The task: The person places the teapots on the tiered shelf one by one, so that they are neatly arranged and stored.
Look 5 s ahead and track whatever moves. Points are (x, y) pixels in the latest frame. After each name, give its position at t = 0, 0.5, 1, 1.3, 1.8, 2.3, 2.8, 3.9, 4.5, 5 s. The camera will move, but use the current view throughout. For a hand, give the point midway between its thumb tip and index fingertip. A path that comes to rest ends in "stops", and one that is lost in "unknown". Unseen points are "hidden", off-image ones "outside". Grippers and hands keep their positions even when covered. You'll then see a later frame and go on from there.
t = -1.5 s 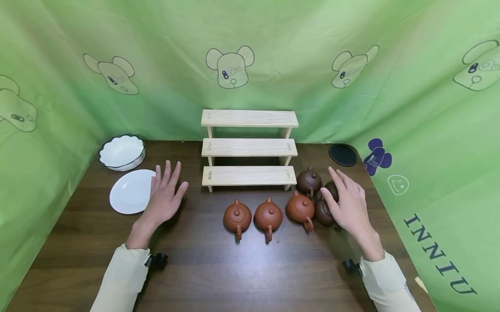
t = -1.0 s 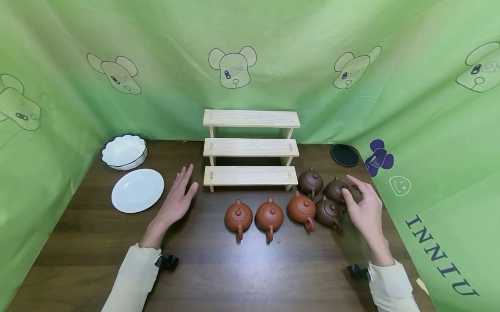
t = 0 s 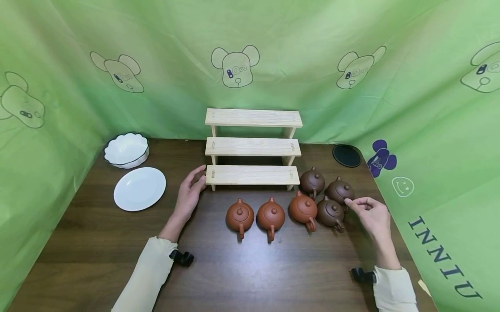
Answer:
dark brown clay teapot: (340, 192) (340, 192) (339, 192) (340, 191) (340, 191) (342, 192) (347, 189) (339, 179) (312, 166) (294, 155)
right hand: (354, 205) (349, 206) (351, 205) (353, 202) (355, 203) (356, 203) (358, 200) (348, 192) (320, 181) (301, 167)

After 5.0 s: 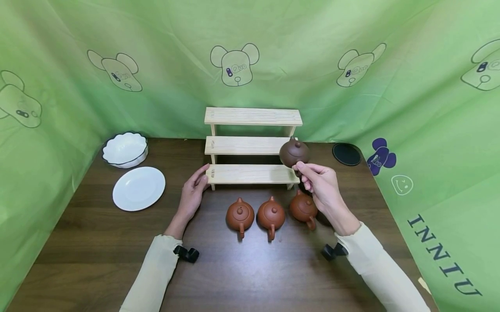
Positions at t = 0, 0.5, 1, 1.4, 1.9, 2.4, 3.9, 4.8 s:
dark brown clay teapot: (294, 153) (283, 143) (270, 131) (262, 122) (248, 114) (239, 110) (235, 107) (235, 108)
right hand: (301, 165) (287, 152) (275, 139) (266, 128) (250, 119) (237, 116) (234, 117) (259, 126)

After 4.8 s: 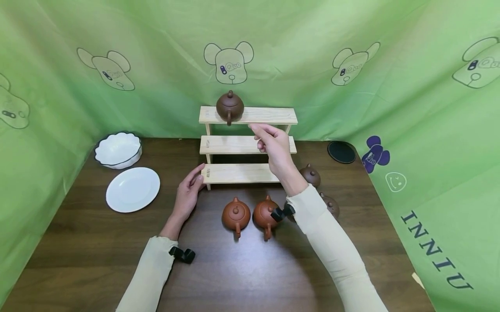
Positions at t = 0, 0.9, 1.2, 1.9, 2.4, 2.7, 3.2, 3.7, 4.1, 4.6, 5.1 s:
dark brown clay teapot: (328, 207) (328, 207) (328, 207) (328, 207) (328, 207) (328, 207) (328, 207) (325, 209) (325, 209) (327, 204) (335, 197)
right hand: (254, 125) (296, 150) (314, 162) (332, 185) (339, 201) (342, 211) (341, 222) (337, 226) (336, 226) (339, 220) (346, 212)

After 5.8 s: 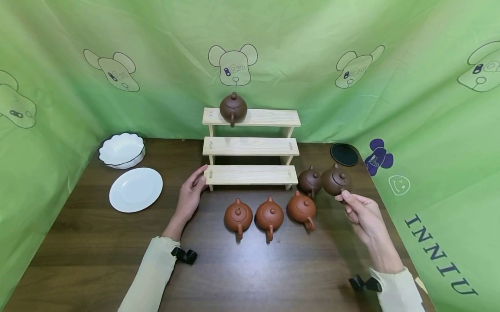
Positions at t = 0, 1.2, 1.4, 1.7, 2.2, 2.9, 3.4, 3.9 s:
dark brown clay teapot: (336, 181) (302, 153) (299, 148) (293, 139) (284, 126) (277, 114) (274, 110) (274, 110)
right hand: (346, 196) (311, 165) (306, 159) (299, 148) (287, 133) (277, 120) (274, 113) (275, 114)

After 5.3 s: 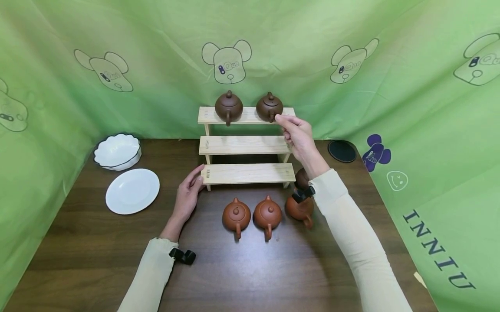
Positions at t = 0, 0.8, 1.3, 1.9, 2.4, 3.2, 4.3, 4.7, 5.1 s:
right hand: (281, 116) (297, 138) (304, 156) (312, 176) (320, 185) (316, 192) stops

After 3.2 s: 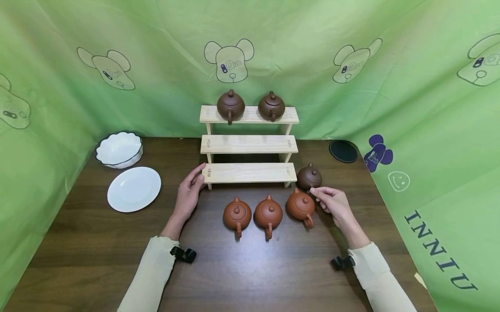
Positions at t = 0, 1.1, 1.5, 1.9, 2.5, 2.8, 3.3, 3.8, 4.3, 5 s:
dark brown clay teapot: (309, 178) (310, 178) (310, 178) (311, 178) (319, 176) (323, 172) (319, 167) (311, 165) (292, 160) (270, 156)
right hand: (317, 192) (319, 192) (319, 191) (320, 190) (327, 185) (329, 183) (327, 180) (316, 177) (300, 173) (276, 169)

